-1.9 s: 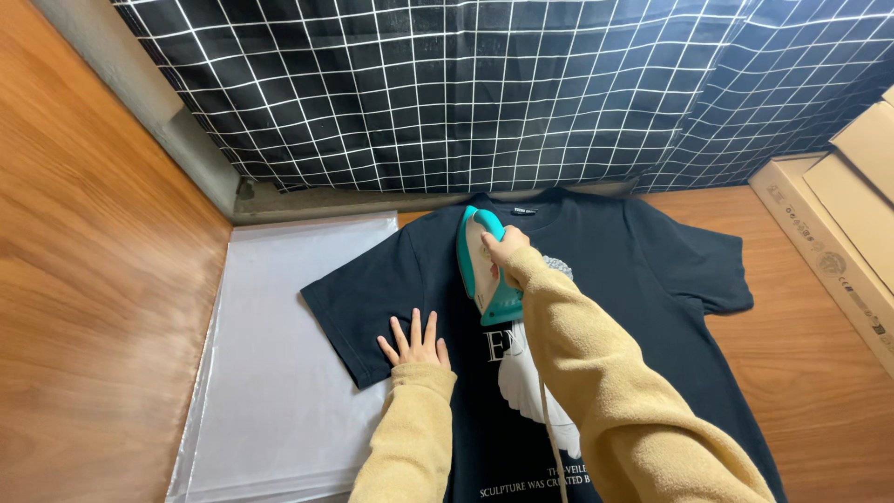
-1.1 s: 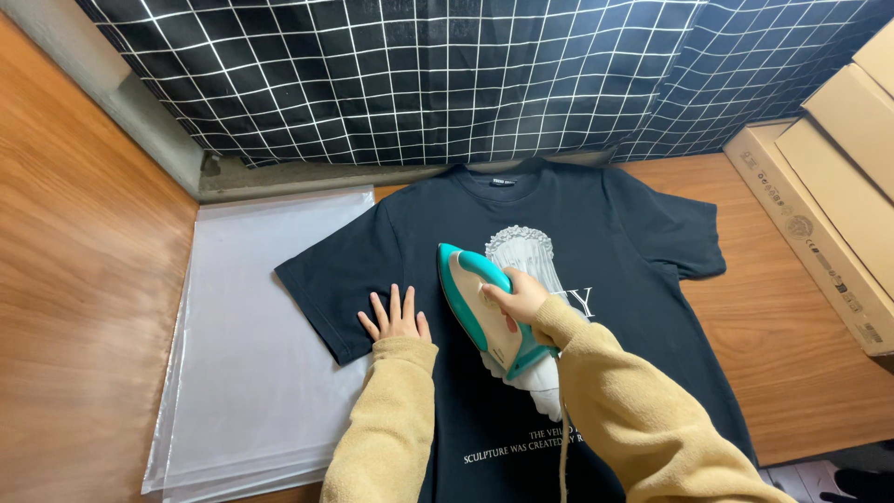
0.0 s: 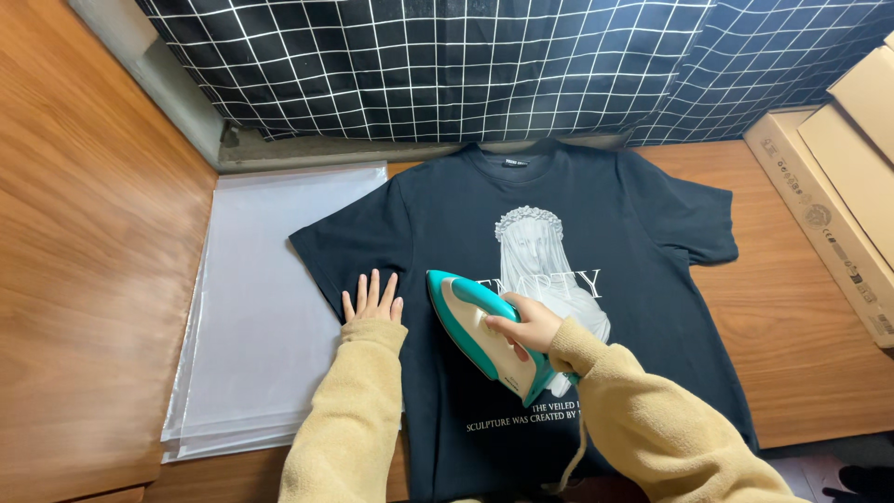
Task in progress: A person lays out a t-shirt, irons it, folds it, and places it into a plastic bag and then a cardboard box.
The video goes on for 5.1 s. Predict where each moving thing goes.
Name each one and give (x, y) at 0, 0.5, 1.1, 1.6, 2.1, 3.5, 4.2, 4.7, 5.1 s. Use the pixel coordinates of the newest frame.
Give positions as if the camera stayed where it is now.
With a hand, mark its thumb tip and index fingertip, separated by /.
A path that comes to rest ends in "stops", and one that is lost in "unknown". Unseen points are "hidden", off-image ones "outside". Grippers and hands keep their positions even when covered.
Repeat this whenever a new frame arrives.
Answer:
teal and white iron: (486, 333) (466, 267) (497, 293) (507, 242) (559, 244) (574, 202) (595, 251) (599, 205) (601, 226)
left hand: (399, 298)/(394, 277) (397, 300)/(396, 278) (456, 290)/(445, 261) (458, 289)/(446, 260) (458, 290)/(447, 261) (479, 288)/(465, 253) stops
right hand: (487, 324)/(496, 322) (455, 244)/(469, 250) (494, 274)/(504, 282) (508, 214)/(516, 226) (561, 217)/(570, 236) (586, 165)/(591, 184) (600, 225)/(605, 236) (611, 168)/(612, 187) (611, 194)/(610, 215)

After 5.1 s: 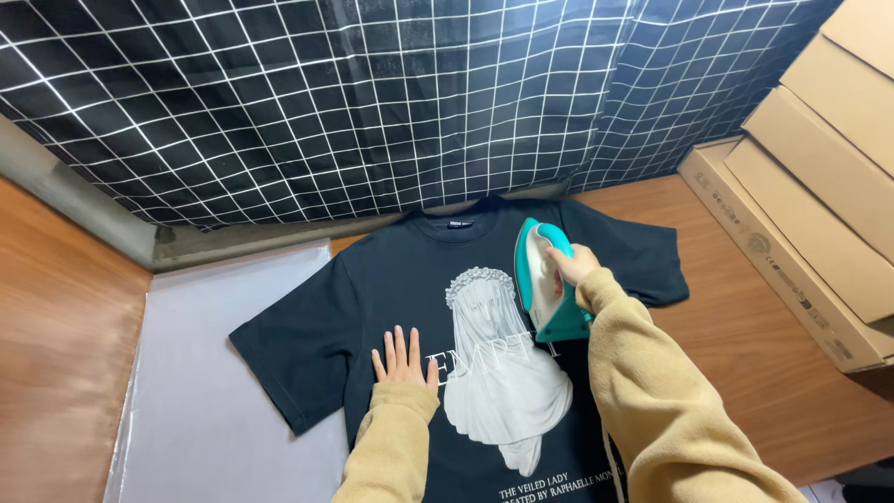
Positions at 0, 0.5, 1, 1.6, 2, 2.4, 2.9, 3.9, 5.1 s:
teal and white iron: (548, 281) (557, 294) (552, 260) (569, 351) (588, 340) (595, 315) (541, 379) (597, 356) (478, 381)
left hand: (433, 362)/(413, 330) (433, 364)/(415, 332) (432, 364)/(413, 332) (437, 363)/(417, 332) (437, 364)/(417, 334) (437, 365)/(417, 334) (438, 362)/(419, 331) (438, 363)/(419, 332) (369, 394)/(367, 362)
right hand: (551, 248)/(554, 268) (558, 264)/(568, 284) (553, 221)/(559, 244) (569, 330)/(579, 340) (593, 319)/(602, 329) (595, 289)/(605, 301) (544, 365)/(550, 365) (599, 329)/(604, 338) (487, 376)/(483, 349)

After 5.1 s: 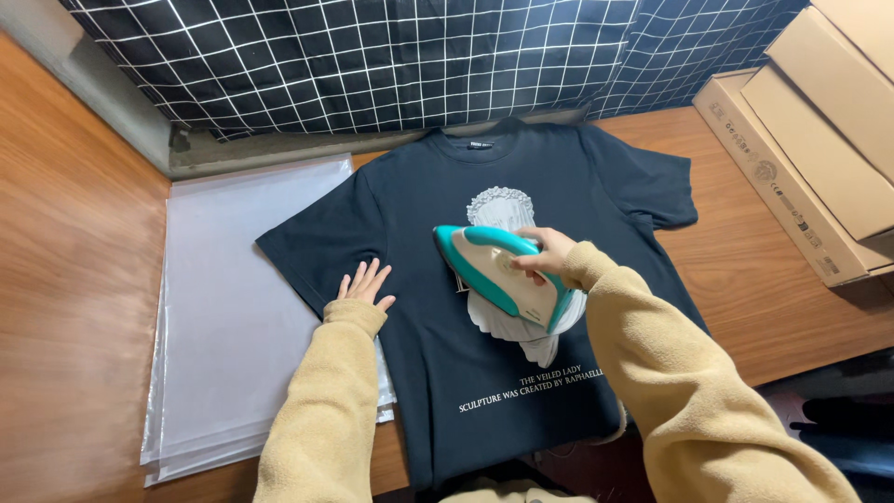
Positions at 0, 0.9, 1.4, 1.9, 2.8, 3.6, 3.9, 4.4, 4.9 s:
teal and white iron: (503, 274) (456, 330) (469, 336) (466, 370) (486, 381) (506, 407) (501, 395) (501, 384) (513, 440)
left hand: (392, 297)/(389, 268) (365, 292)/(386, 272) (380, 299)/(383, 276) (381, 306)/(372, 277) (383, 414)/(370, 410) (413, 466)/(401, 475) (419, 475)/(409, 492) (411, 483)/(402, 493) (411, 481)/(386, 446)
right hand: (513, 267)/(508, 247) (496, 326)/(468, 296) (499, 340)/(498, 317) (505, 378)/(501, 347) (512, 376)/(507, 348) (540, 390)/(514, 357) (526, 380)/(515, 353) (523, 370)/(520, 341) (551, 419)/(518, 393)

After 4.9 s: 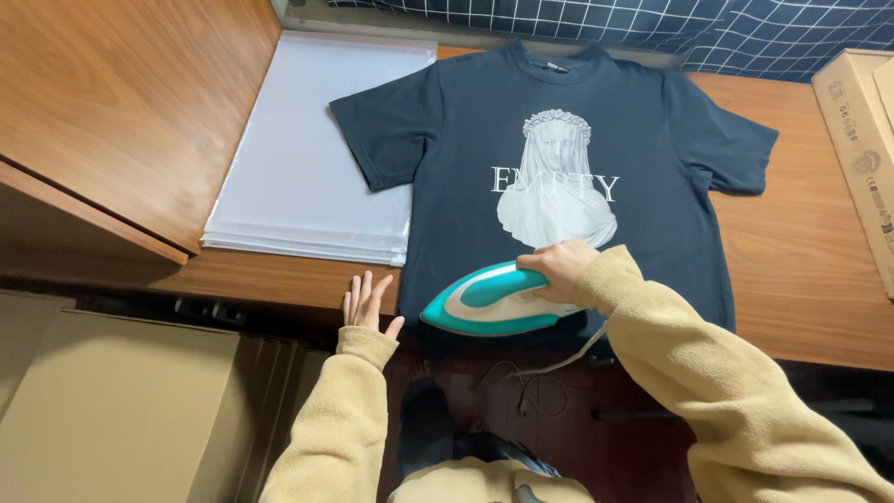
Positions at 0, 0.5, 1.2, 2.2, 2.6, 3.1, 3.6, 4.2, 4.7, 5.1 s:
teal and white iron: (497, 300) (512, 267) (577, 294) (609, 231) (646, 294) (655, 326) (614, 262) (622, 167) (667, 129) (695, 102)
left hand: (401, 319)/(390, 280) (410, 298)/(413, 271) (467, 267)/(464, 235) (506, 229)/(503, 200) (507, 227)/(502, 200) (508, 227)/(504, 200) (510, 228)/(500, 212) (526, 187)/(529, 159) (526, 182)/(532, 151) (524, 181)/(532, 150)
right hand: (537, 293)/(515, 264) (504, 264)/(513, 265) (578, 260)/(578, 273) (610, 199)/(605, 213) (660, 266)/(655, 277) (666, 301)/(666, 310) (618, 238)/(621, 246) (638, 151)/(638, 157) (688, 98)/(685, 107) (729, 68)/(730, 73)

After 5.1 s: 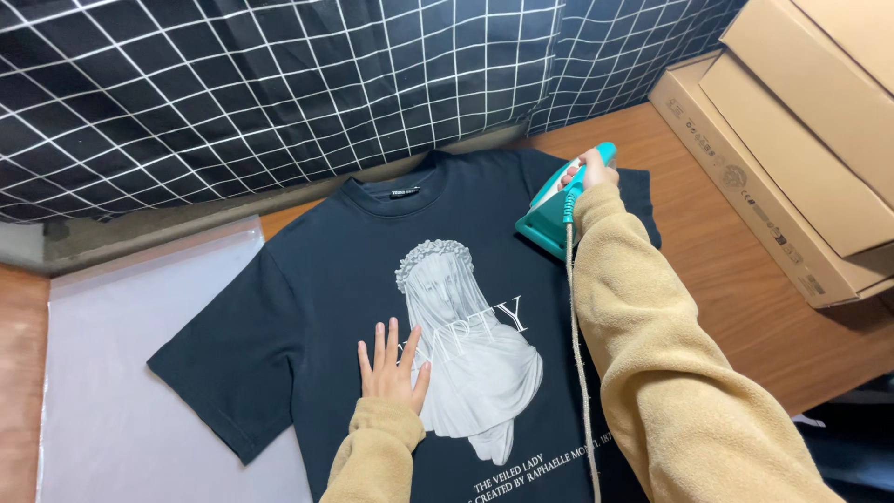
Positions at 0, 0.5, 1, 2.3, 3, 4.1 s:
teal and white iron: (563, 204) (541, 242) (583, 213) (570, 250) (600, 209) (641, 249)
right hand: (580, 162)/(583, 166) (554, 203)/(559, 214) (600, 171)/(592, 176) (594, 204)/(595, 219) (609, 175)/(615, 181) (668, 211)/(668, 216)

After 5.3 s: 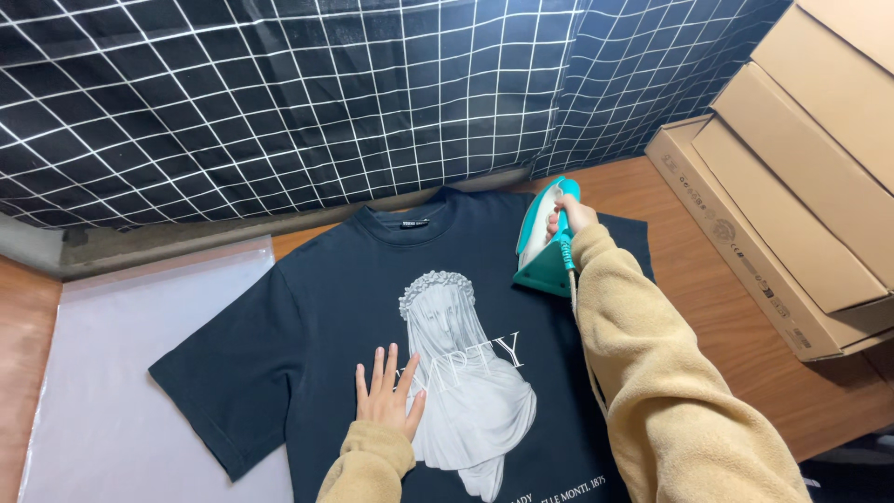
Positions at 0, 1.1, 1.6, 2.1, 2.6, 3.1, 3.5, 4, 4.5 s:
teal and white iron: (548, 238) (558, 281) (388, 422) (277, 406) (266, 373) (275, 356) (246, 374) (226, 382) (210, 385)
left hand: (422, 391)/(418, 354) (401, 391)/(396, 363) (236, 419)/(212, 388) (213, 442)/(183, 404) (214, 435)/(175, 403) (210, 427)/(177, 398) (210, 425)/(179, 398) (196, 429)/(168, 403) (190, 430)/(163, 406)
right hand: (557, 203)/(559, 209) (576, 237)/(573, 246) (385, 373)/(392, 374) (260, 381)/(275, 389) (258, 350)/(272, 341) (246, 334)/(278, 321) (227, 360)/(254, 333) (212, 363)/(240, 338) (195, 371)/(212, 336)

